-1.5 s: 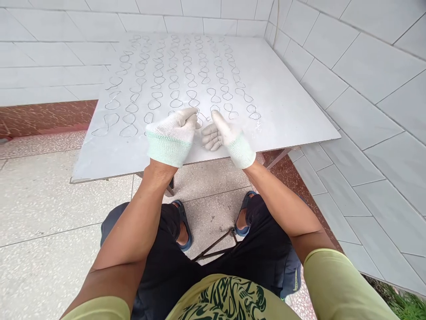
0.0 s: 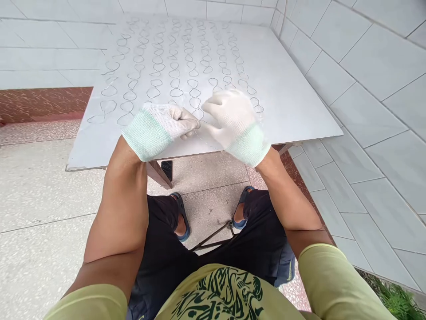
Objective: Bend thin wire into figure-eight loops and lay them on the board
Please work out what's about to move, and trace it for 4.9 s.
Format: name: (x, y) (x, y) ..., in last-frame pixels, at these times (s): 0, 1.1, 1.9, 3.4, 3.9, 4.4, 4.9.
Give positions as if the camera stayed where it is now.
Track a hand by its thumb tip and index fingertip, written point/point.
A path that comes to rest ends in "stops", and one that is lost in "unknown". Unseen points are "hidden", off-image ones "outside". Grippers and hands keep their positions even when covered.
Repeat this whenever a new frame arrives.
thin metal wire strand: (200, 122) (207, 120) (208, 122) (199, 121) (200, 119) (207, 114) (208, 115)
left hand: (202, 122)/(191, 134) (217, 122)/(200, 139) (217, 123)/(203, 139) (194, 101)/(185, 118) (190, 98)/(191, 114) (203, 96)/(200, 117) (200, 93)/(203, 113)
right hand: (206, 118)/(205, 119) (207, 119)/(207, 134) (203, 120)/(202, 123) (222, 130)/(212, 137) (209, 123)/(217, 140) (212, 122)/(213, 136) (207, 116)/(209, 135)

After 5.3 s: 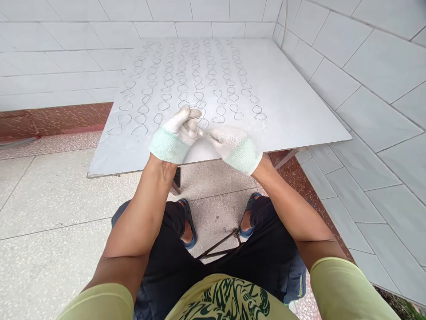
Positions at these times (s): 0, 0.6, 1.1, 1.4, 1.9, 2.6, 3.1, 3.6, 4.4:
thin metal wire strand: (202, 127) (209, 129) (215, 125) (213, 126) (213, 124) (225, 139) (221, 140) (221, 144) (219, 143)
left hand: (192, 94)/(197, 115) (212, 117)/(195, 139) (209, 138)/(206, 139) (209, 134)/(205, 138) (207, 131)/(204, 140) (219, 144)/(214, 152) (217, 144)/(212, 151) (219, 145)/(209, 155) (210, 149)/(216, 151)
right hand: (207, 135)/(207, 144) (204, 124)/(214, 137) (211, 111)/(218, 124) (222, 103)/(215, 121) (245, 89)/(229, 114) (228, 129)/(232, 136) (216, 124)/(230, 140) (218, 114)/(230, 137) (213, 106)/(226, 135)

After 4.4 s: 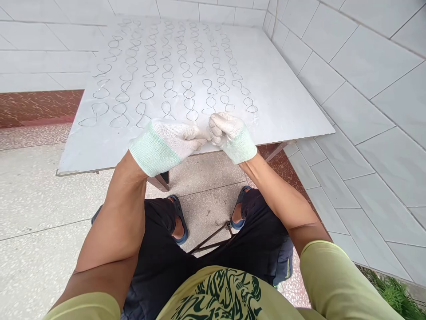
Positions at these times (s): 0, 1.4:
left hand: (200, 143)/(206, 144) (194, 138)/(198, 143)
right hand: (202, 95)/(217, 128) (207, 128)/(216, 135)

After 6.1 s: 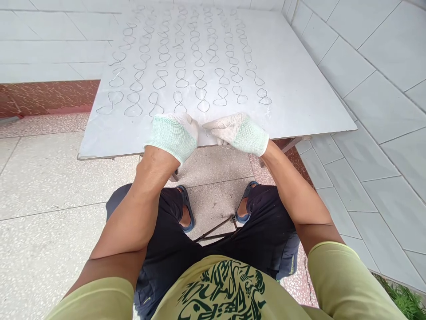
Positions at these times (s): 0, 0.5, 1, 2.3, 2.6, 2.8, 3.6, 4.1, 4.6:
thin metal wire strand: (201, 127) (208, 124) (214, 117) (205, 114) (204, 119) (203, 118) (206, 117) (206, 87) (177, 87)
left hand: (199, 133)/(195, 137) (202, 120)/(203, 131) unknown
right hand: (208, 131)/(198, 132) (213, 125)/(211, 131) (211, 110)/(220, 123) (210, 110)/(217, 127) (208, 125)/(220, 136) (211, 130)/(218, 137) (237, 124)/(243, 133) (253, 99)/(246, 107) (210, 104)/(207, 111)

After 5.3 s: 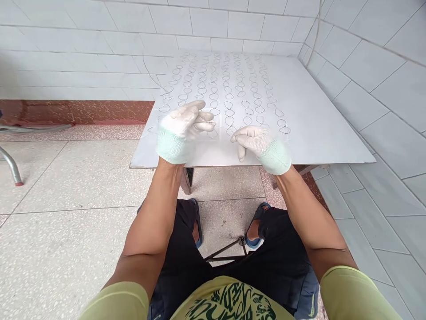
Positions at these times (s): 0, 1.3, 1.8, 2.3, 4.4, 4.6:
thin metal wire strand: (190, 108) (222, 136) (220, 135) (224, 135) (250, 146) (247, 141)
left hand: (202, 101)/(204, 109) (241, 130)/(241, 130) (230, 123)/(229, 120) (238, 131)/(236, 125) (287, 226)/(279, 237) (243, 144)/(240, 136)
right hand: (231, 137)/(232, 145) (243, 125)/(252, 141) (246, 131)/(239, 117) (242, 127)/(234, 122) (272, 120)/(259, 122) (262, 126)/(250, 128)

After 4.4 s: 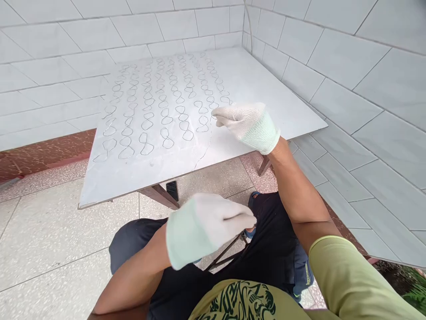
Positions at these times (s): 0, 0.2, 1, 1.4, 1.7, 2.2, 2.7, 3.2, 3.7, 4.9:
thin metal wire strand: (205, 147) (201, 143) (196, 140) (195, 140) (198, 139) (200, 144) (193, 142) (190, 143) (196, 142) (198, 139)
left hand: (252, 217)/(249, 231) (188, 149)/(184, 142) (199, 143)/(202, 154) (201, 138)/(203, 152) (205, 136)/(203, 149) (198, 143)/(198, 155) (190, 133)/(188, 144) (190, 140)/(183, 150) (193, 145)/(190, 146) (194, 140)/(193, 149)
right hand: (216, 116)/(207, 120) (209, 124)/(200, 129) (196, 135)/(197, 147) (198, 144)/(207, 151) (200, 137)/(208, 149) (200, 137)/(197, 141) (195, 145)/(208, 158) (203, 144)/(192, 150) unknown

